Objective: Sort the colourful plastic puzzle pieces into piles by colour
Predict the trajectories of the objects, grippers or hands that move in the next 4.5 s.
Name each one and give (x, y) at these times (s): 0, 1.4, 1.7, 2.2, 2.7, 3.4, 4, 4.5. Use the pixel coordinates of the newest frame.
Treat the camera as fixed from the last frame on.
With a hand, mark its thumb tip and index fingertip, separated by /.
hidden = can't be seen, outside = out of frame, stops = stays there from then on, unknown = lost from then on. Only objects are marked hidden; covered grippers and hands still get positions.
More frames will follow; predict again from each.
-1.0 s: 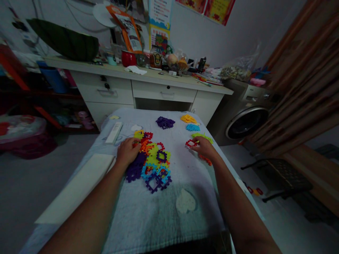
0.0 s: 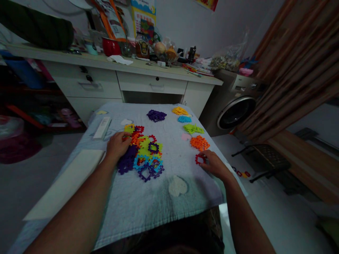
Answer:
red square frame piece: (201, 159) (206, 163) stops
small purple frame piece: (154, 147) (153, 148) (158, 148) (161, 132) hidden hidden hidden hidden
red toothed puzzle piece: (139, 129) (139, 129) (139, 129) (139, 129) (139, 129) (139, 129) (140, 130) (146, 126)
right hand: (201, 164)/(199, 157) (154, 155)/(152, 146) (155, 151)/(152, 148) (162, 134)/(162, 129) unknown

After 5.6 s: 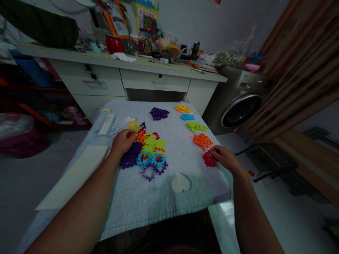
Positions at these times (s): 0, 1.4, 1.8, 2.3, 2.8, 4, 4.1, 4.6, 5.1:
lime green solid piece: (160, 145) (160, 145) (160, 145) (161, 143) (162, 142) (163, 143) (164, 143) (167, 141) (169, 141)
right hand: (212, 152)/(210, 154) (206, 156)/(209, 152) (173, 150)/(172, 145) (162, 146)/(160, 138) (163, 146)/(160, 140) (167, 145)/(163, 140) (167, 145)/(163, 140) (171, 139)/(168, 136) (172, 139)/(169, 136)

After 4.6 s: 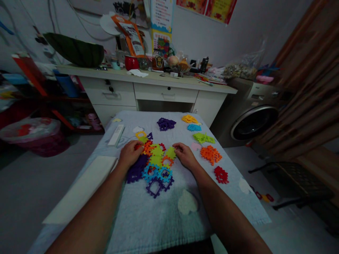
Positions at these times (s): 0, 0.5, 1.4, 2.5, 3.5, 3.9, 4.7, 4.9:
lime green solid piece: (171, 152) (173, 153) (172, 152) (176, 147) (206, 137) (206, 137) hidden hidden
right hand: (175, 151)/(172, 147) (176, 151)/(174, 147) (171, 158)/(168, 149) (177, 148)/(176, 146) (210, 136)/(209, 134) (213, 139)/(210, 136) (178, 159)/(172, 154) (175, 165)/(166, 161)

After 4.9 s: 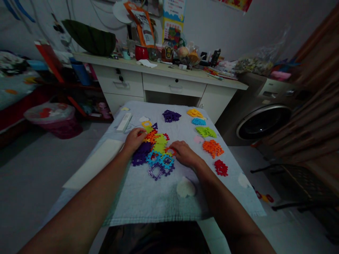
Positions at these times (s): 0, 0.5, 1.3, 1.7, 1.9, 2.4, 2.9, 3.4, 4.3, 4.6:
orange frame piece: (171, 151) (184, 144) (209, 144) hidden hidden hidden hidden hidden hidden hidden
light blue frame piece: (167, 161) (167, 161) (167, 161) (167, 161) (168, 160) (172, 155) (180, 143) (199, 121) hidden hidden
left hand: (146, 133)/(146, 132) (148, 133)/(147, 134) (146, 140)/(145, 137) (146, 142)/(145, 137) (145, 142)/(145, 138) (145, 142)/(145, 138) (146, 141)/(146, 137) stops
right hand: (177, 154)/(169, 149) (189, 142)/(186, 145) (210, 140)/(207, 140) (174, 153)/(173, 148) (164, 170)/(164, 153) (170, 161)/(167, 146) (178, 147)/(178, 139) (202, 121)/(203, 120) (181, 131)/(180, 129) (168, 162)/(170, 155)

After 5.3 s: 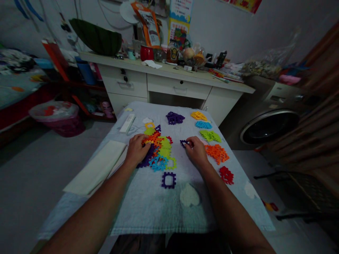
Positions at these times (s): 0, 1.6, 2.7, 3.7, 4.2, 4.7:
purple square frame piece: (169, 180) (169, 180) (170, 174) (181, 150) (181, 126) (176, 117)

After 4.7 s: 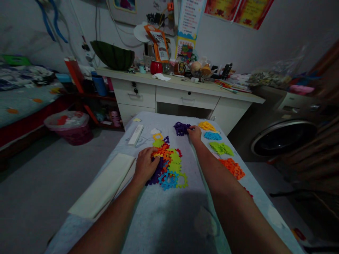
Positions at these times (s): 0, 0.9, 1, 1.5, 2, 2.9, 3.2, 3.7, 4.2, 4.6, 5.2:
red toothed frame piece: (179, 152) (180, 151) (180, 150) (184, 148) (185, 153) (211, 163) (246, 183) (244, 193) (242, 196) stops
right hand: (189, 130)/(189, 128) (179, 153)/(177, 150) (179, 154)/(176, 149) (183, 151)/(181, 147) (187, 152)/(181, 151) (210, 169)/(207, 159) (245, 189)/(240, 177) (243, 204)/(240, 187) (242, 207)/(235, 188) (233, 179)/(236, 165) (229, 157)/(231, 150)

